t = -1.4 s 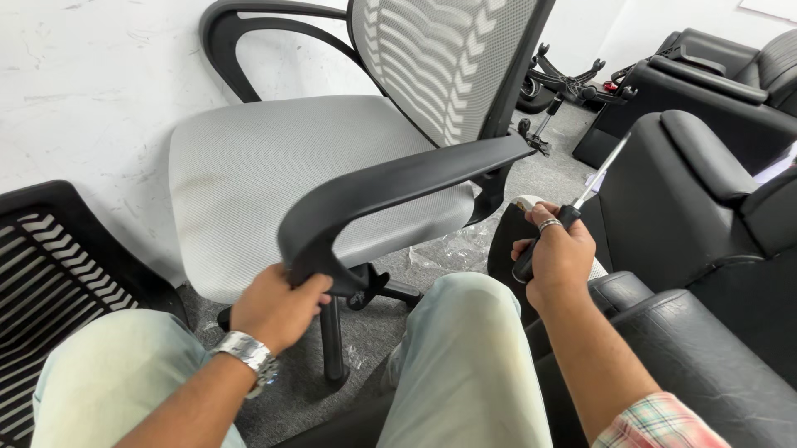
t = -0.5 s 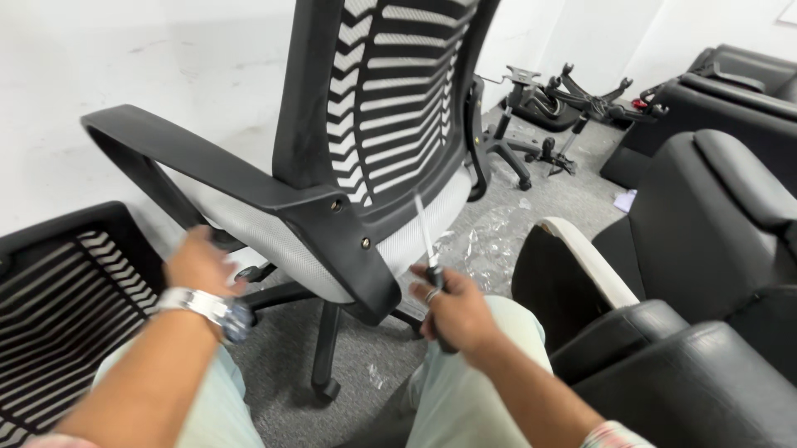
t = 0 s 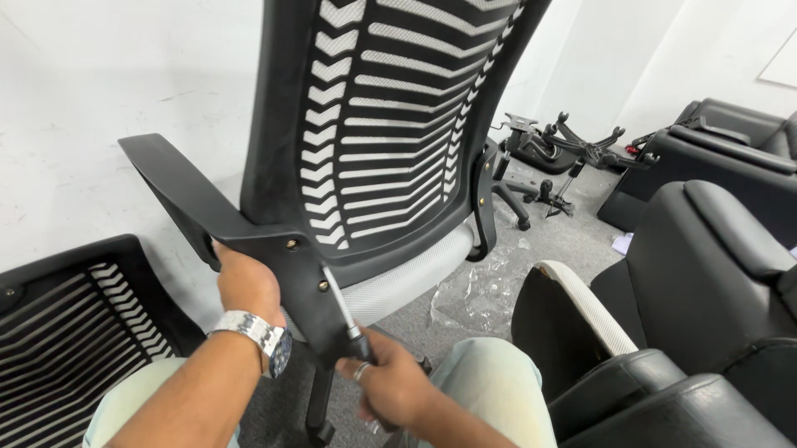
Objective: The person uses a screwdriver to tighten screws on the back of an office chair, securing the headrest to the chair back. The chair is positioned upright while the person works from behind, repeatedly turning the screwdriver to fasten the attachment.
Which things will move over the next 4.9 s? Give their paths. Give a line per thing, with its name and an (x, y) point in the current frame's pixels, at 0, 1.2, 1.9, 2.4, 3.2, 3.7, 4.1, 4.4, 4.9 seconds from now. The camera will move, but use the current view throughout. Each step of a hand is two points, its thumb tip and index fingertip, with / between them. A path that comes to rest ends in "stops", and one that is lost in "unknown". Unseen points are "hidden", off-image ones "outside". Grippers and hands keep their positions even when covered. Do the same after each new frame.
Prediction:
black-handled screwdriver: (356, 340) (327, 325) (328, 251) (432, 179) (460, 108) (489, 84) (478, 94) (488, 78) (498, 97)
mesh office chair with headrest: (361, 180) (384, 181) (437, 158) (466, 122) (471, 60) stops
left hand: (211, 243)/(252, 252) (198, 205)/(233, 231) (262, 144)/(251, 145) (360, 126)/(357, 139) (396, 58)/(414, 93) (417, 5)/(444, 69) (431, 43)/(436, 67) (435, 45)/(435, 67) (446, 9)/(436, 27)
right hand: (341, 364)/(339, 331) (317, 349)/(329, 307) (319, 260)/(322, 251) (413, 173)/(409, 187) (425, 105)/(417, 117) (454, 83)/(446, 92) (446, 93)/(439, 89) (453, 76)/(445, 78) (462, 94)/(458, 104)

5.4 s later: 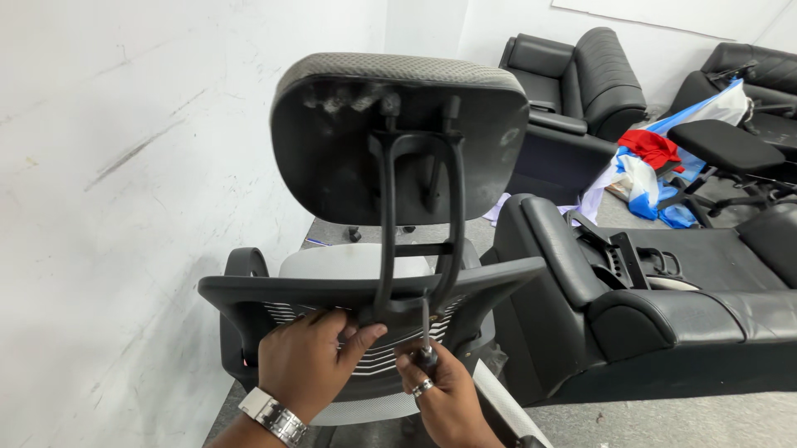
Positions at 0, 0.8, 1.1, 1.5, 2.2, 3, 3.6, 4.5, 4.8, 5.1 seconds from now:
black-handled screwdriver: (426, 355) (397, 362) (416, 362) (440, 368) (435, 391) (467, 400) (462, 393) (433, 368) (432, 364) (429, 361)
mesh office chair with headrest: (380, 311) (370, 271) (387, 268) (424, 271) (425, 273) (428, 272) stops
left hand: (381, 332)/(343, 345) (352, 250)/(379, 279) (384, 234)/(414, 266) (424, 245)/(450, 273) (414, 246)/(433, 284) (447, 261)/(447, 286) (402, 248)/(433, 287) (412, 244)/(434, 282) stops
right hand: (401, 362)/(396, 355) (391, 380)/(384, 360) (414, 374)/(406, 366) (434, 374)/(426, 373) (439, 402)/(428, 396) (462, 408)/(452, 398) (460, 417)/(463, 385) (430, 388)/(434, 366) (425, 382)/(437, 357) (448, 375)/(414, 383)

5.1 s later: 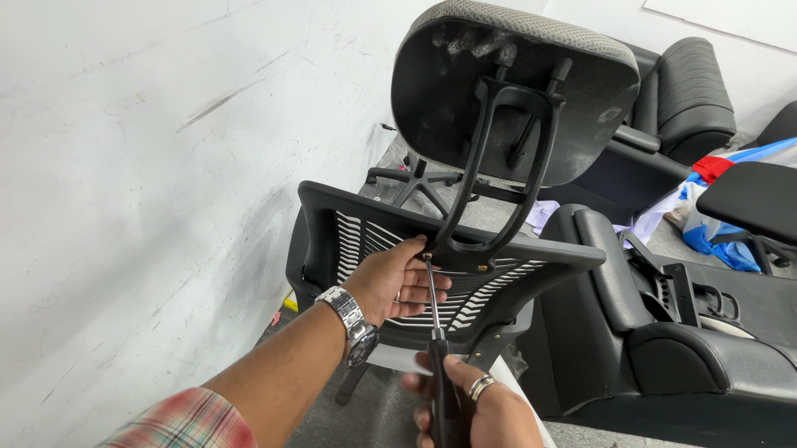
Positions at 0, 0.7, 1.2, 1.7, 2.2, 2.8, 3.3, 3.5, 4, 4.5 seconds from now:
black-handled screwdriver: (438, 345) (435, 343) (433, 343) (427, 347) (423, 348) (435, 351) (430, 352) (433, 352) (424, 347) (416, 344)
left hand: (421, 238)/(440, 270) (441, 223)/(460, 272) (438, 219)/(452, 262) (441, 225)/(446, 246) (440, 222)/(450, 242) (441, 226)/(451, 254) (444, 224)/(453, 251) (443, 224)/(454, 251) (416, 251)/(434, 284) (428, 267)/(428, 303)
right hand: (456, 357)/(424, 364) (454, 345)/(415, 358) (454, 345)/(414, 355) (443, 351)/(407, 360) (423, 348)/(402, 363) (451, 356)/(414, 361) (426, 351)/(407, 373) (426, 353)/(411, 378) (429, 344)/(404, 359) (416, 340)/(401, 361)

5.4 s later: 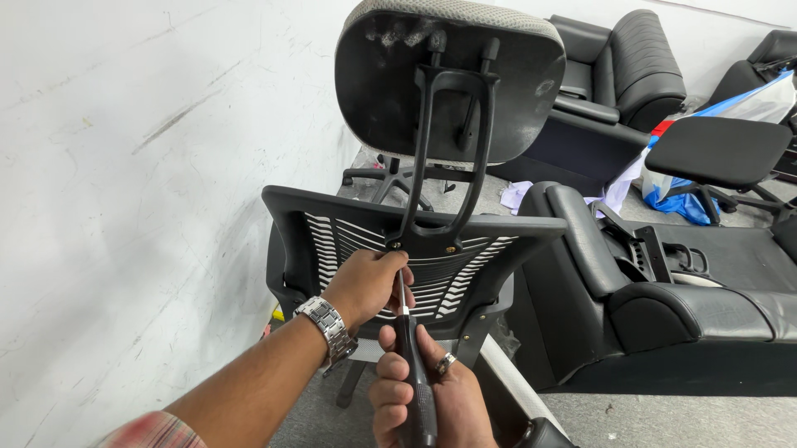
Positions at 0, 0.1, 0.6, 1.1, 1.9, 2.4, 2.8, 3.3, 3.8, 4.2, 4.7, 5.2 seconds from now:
black-handled screwdriver: (406, 329) (405, 328) (401, 331) (401, 331) (406, 325) (410, 325) (415, 329) (418, 327) (422, 330) (420, 331) (411, 332) (431, 331)
left hand: (402, 253)/(409, 285) (403, 251)/(408, 283) (400, 250)/(410, 285) (400, 250)/(412, 282) (401, 221)/(423, 247) stops
right hand: (423, 332)/(389, 336) (424, 332)/(388, 336) (420, 331)/(382, 341) (422, 328)/(382, 344) (427, 326)/(384, 337) (414, 326)/(397, 359) (437, 327)/(402, 340) (417, 328)/(406, 357) (442, 326)/(412, 339) (443, 329)/(409, 343) (430, 332)/(397, 349) (424, 334)/(436, 358)

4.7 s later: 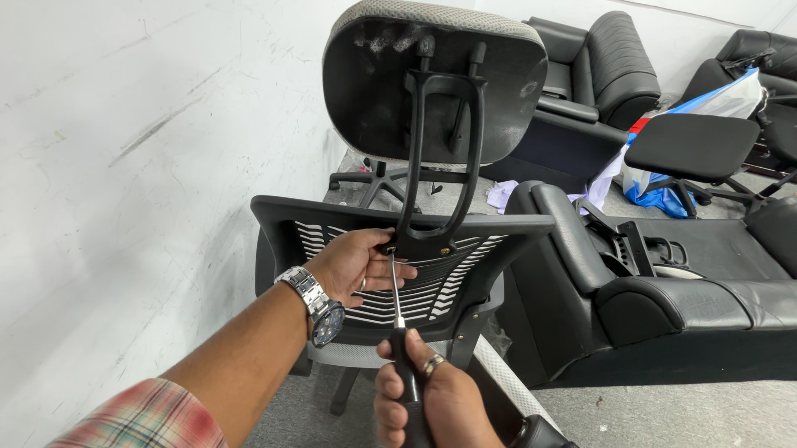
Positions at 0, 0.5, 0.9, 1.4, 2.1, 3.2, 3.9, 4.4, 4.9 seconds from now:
black-handled screwdriver: (400, 336) (420, 333) (422, 329) (416, 331) (421, 329) (407, 329) (417, 326) (414, 335) (422, 333)
right hand: (419, 335)/(386, 353) (412, 337)/(425, 360) (439, 317)/(404, 326) (401, 342)/(407, 352) (430, 306)/(393, 303) (411, 311)/(382, 319) (399, 327)/(395, 334) (402, 307)/(394, 316) (404, 302)/(389, 305)

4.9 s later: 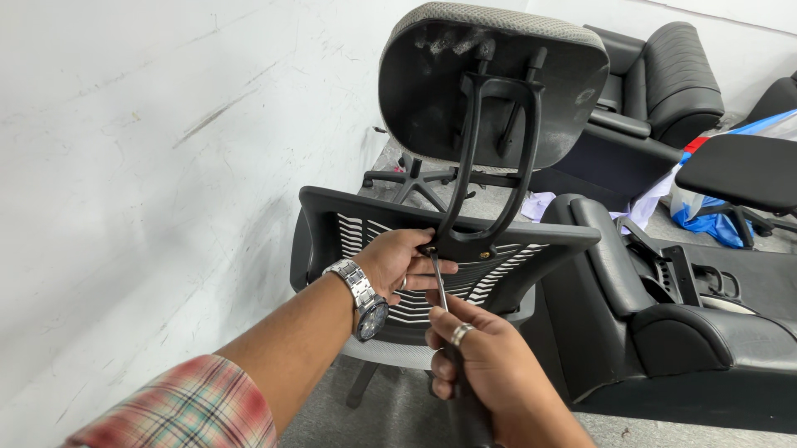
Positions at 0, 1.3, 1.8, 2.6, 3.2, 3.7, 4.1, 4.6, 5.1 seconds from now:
black-handled screwdriver: (452, 339) (450, 325) (450, 334) (448, 338) (453, 316) (449, 340) (445, 336) (442, 341) (444, 344)
left hand: (429, 230)/(449, 252) (427, 232)/(442, 251) (427, 232)/(441, 248) (437, 234)/(445, 245) (437, 237)/(447, 252) (436, 237)/(444, 250) (433, 256)/(448, 275) (431, 249)/(444, 273) (425, 191)/(450, 250)
right hand: (436, 305)/(420, 306) (429, 324)/(447, 296) (455, 297)/(422, 304) (441, 296)/(420, 307) (442, 311)/(436, 335) (439, 297)/(419, 313) (448, 293)/(422, 310) (464, 348)/(416, 340) (461, 345)/(414, 352)

